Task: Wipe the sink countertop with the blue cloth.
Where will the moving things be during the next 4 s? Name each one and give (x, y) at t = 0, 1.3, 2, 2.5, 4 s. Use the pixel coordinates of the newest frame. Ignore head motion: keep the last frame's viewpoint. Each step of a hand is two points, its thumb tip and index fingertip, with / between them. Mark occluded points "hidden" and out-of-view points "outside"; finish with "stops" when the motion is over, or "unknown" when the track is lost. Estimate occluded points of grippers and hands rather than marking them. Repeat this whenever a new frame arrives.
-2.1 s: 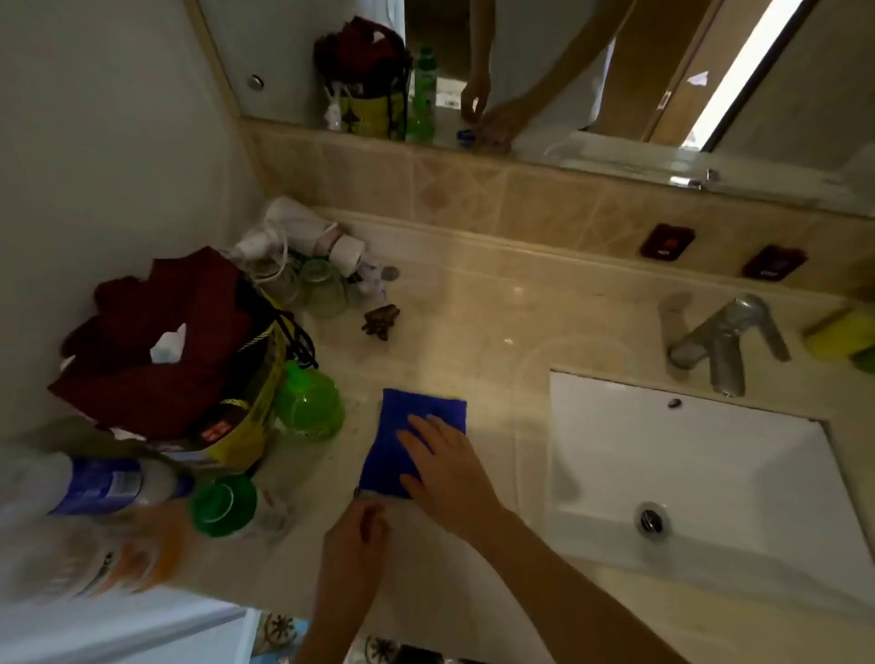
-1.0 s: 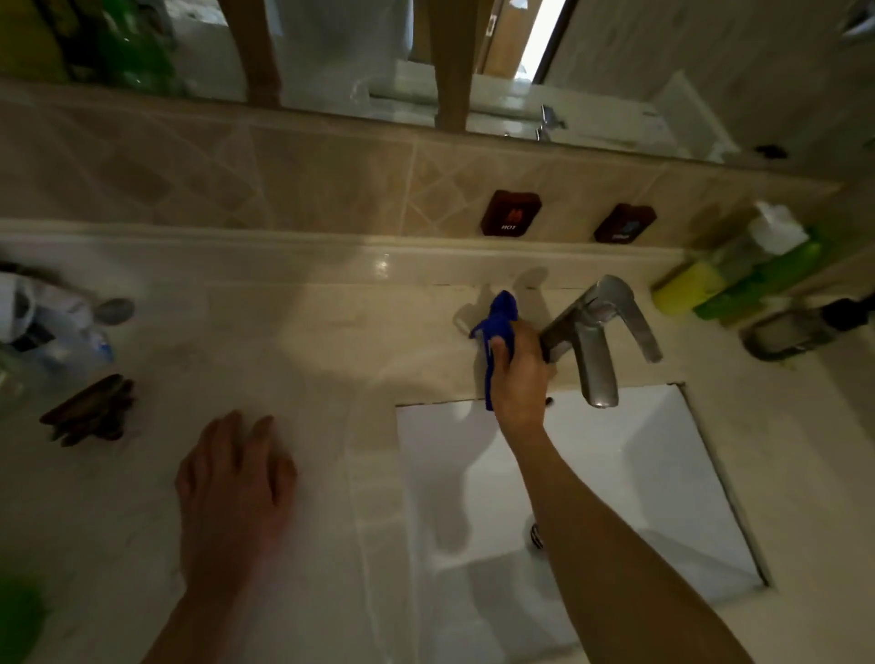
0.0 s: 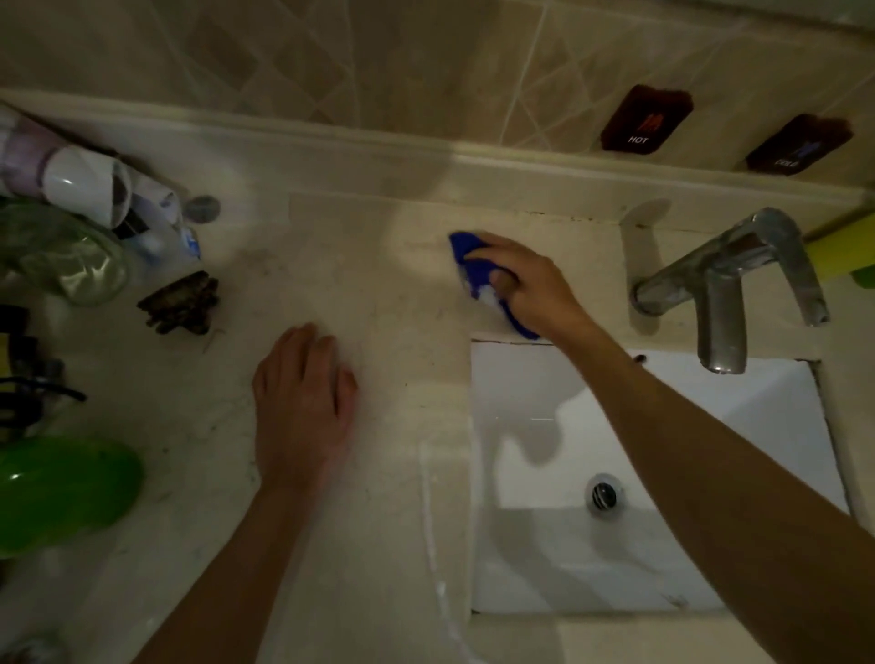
blue cloth: (484, 274) (380, 459) (386, 639) (554, 630) outside
left hand: (337, 372)/(326, 347) (308, 367)/(313, 345) (283, 528)/(282, 481) (279, 530)/(281, 481) (589, 603)/(591, 590)
right hand: (497, 275)/(468, 257) (370, 485)/(367, 483) (356, 648)/(376, 574) (484, 619)/(500, 573) outside/(685, 662)

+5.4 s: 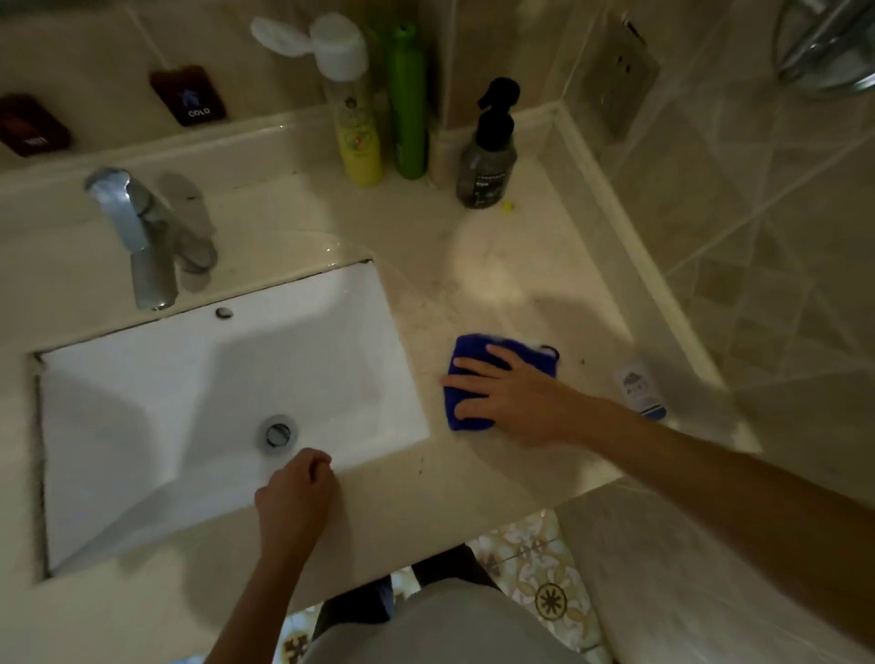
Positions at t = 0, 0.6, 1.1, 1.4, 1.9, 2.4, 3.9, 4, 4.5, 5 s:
blue cloth: (489, 379) (461, 347) (435, 278) (441, 306) (430, 251) (294, 226) (350, 238) (354, 212) (331, 222) (294, 223)
left hand: (317, 463)/(329, 462) (318, 462)/(331, 459) (315, 448)/(319, 433) (245, 389)/(230, 366) (173, 314)/(138, 280) (176, 299)/(131, 265) (212, 286)/(126, 265) (211, 284)/(121, 262) (213, 285)/(123, 263) (213, 287)/(132, 268)
right hand: (492, 420)/(461, 410) (447, 375)/(458, 329) (400, 294)/(431, 261) (412, 322)/(438, 290) (412, 270)/(428, 244) (301, 250)/(283, 229) (363, 257)/(337, 235) (354, 234)/(342, 208) (332, 246)/(317, 224) (296, 213)/(282, 191)

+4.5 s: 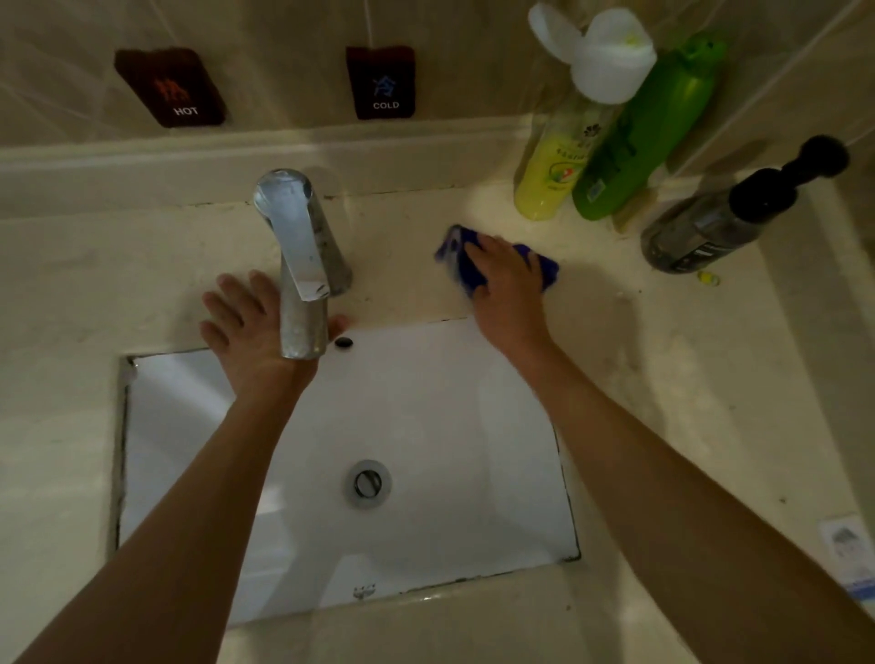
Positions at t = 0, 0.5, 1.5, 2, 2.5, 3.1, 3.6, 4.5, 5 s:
blue cloth: (492, 263) (452, 259) (424, 203) (399, 205) (516, 259) (579, 389) (582, 514) (454, 607) (381, 626)
left hand: (345, 317)/(246, 272) (344, 319)/(253, 277) (344, 321)/(254, 275) (339, 317)/(245, 273) (341, 320)/(238, 276) (312, 350)/(274, 321) (431, 607)/(430, 594) (312, 629)/(328, 592) outside
right hand: (490, 293)/(471, 259) (462, 250)/(444, 215) (419, 218)/(415, 197) (410, 242)/(400, 206) (529, 302)/(515, 255) (599, 423)/(579, 390) (606, 550)/(581, 520) outside/(433, 605) outside/(372, 618)

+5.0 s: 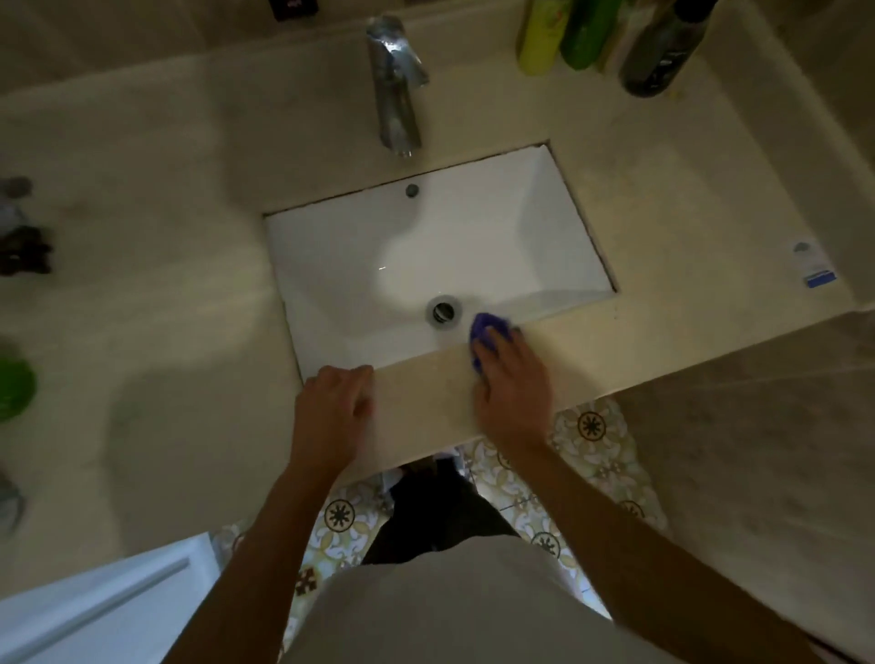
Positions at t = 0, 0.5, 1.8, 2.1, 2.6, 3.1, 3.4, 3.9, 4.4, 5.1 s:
blue cloth: (488, 340) (483, 345) (84, 427) (216, 331) (181, 204) (130, 230) (343, 124) (163, 352) (301, 385) (622, 301)
left hand: (362, 409)/(362, 395) (342, 412)/(355, 392) (59, 443)/(66, 426) (69, 434)/(63, 418) (136, 363)/(108, 346) (150, 339)/(111, 326) (198, 342)/(138, 317) (120, 334)/(98, 321) (281, 370)/(284, 344) (488, 360)/(468, 347)
right hand: (482, 378)/(480, 342) (472, 390)/(480, 352) (113, 434)/(94, 426) (227, 370)/(217, 343) (208, 235)/(186, 207) (151, 239)/(140, 234) (350, 151)/(356, 130) (175, 384)/(156, 362) (283, 434)/(273, 419) (621, 337)/(615, 309)

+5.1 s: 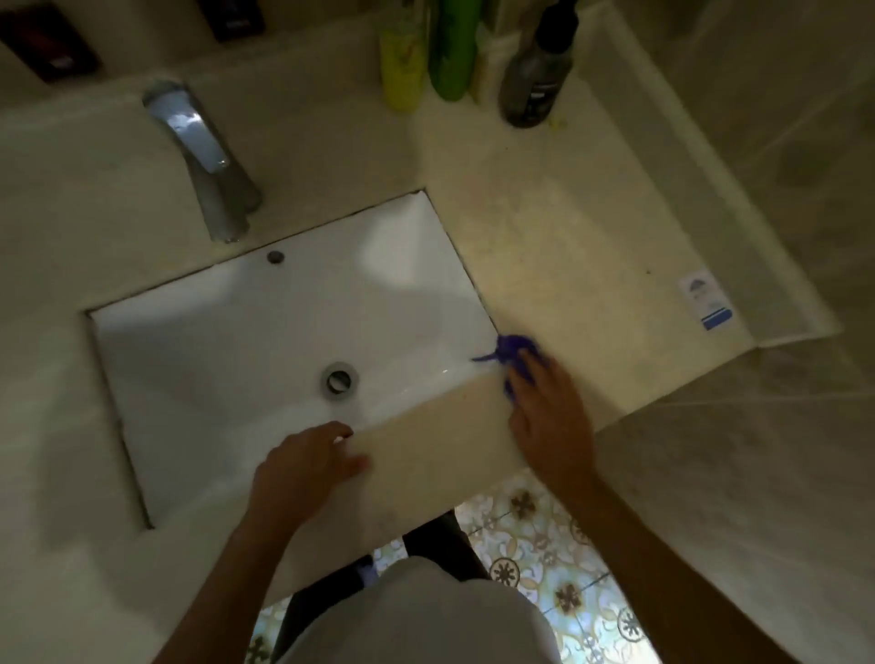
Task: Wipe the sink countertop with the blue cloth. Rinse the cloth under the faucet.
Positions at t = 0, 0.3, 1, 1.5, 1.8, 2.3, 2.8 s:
blue cloth: (515, 360) (517, 183) (305, 164) (347, 310) (316, 323) (287, 321) (274, 323)
chrome faucet handle: (187, 123) (187, 123) (187, 123) (187, 123) (190, 126) (174, 104) (174, 104)
left hand: (368, 453)/(351, 432) (378, 445)/(357, 424) (370, 439)/(348, 421) (245, 325)/(257, 312) (217, 182)/(224, 170) (158, 258)/(168, 247) (269, 297)/(280, 299)
right hand: (517, 401)/(509, 369) (510, 217)/(521, 186) (305, 151)/(302, 147) (349, 290)/(321, 289) (308, 298)/(305, 313) (297, 296)/(277, 306) (281, 306)/(262, 293)

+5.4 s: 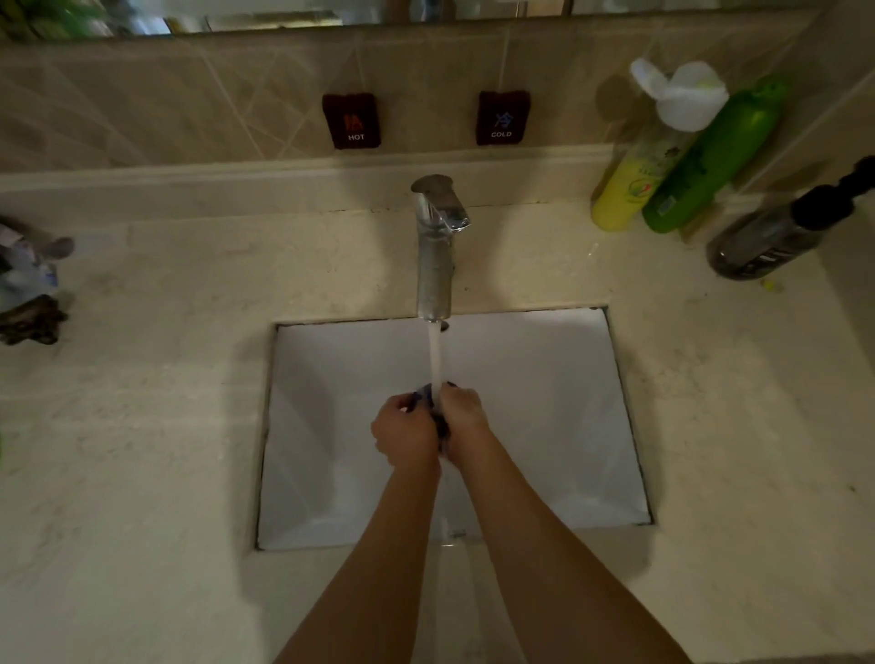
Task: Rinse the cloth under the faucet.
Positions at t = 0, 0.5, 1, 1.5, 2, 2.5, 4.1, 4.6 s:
blue cloth: (431, 408) (446, 384) (444, 401) (445, 388) (462, 420) (459, 409) (427, 367) (439, 378)
left hand: (424, 391)/(426, 397) (451, 387)/(451, 388) (432, 394)/(433, 393) (424, 393)/(416, 385) (454, 385)/(463, 389) (438, 380)/(454, 384) (405, 346)/(411, 326) (427, 349)/(433, 357)

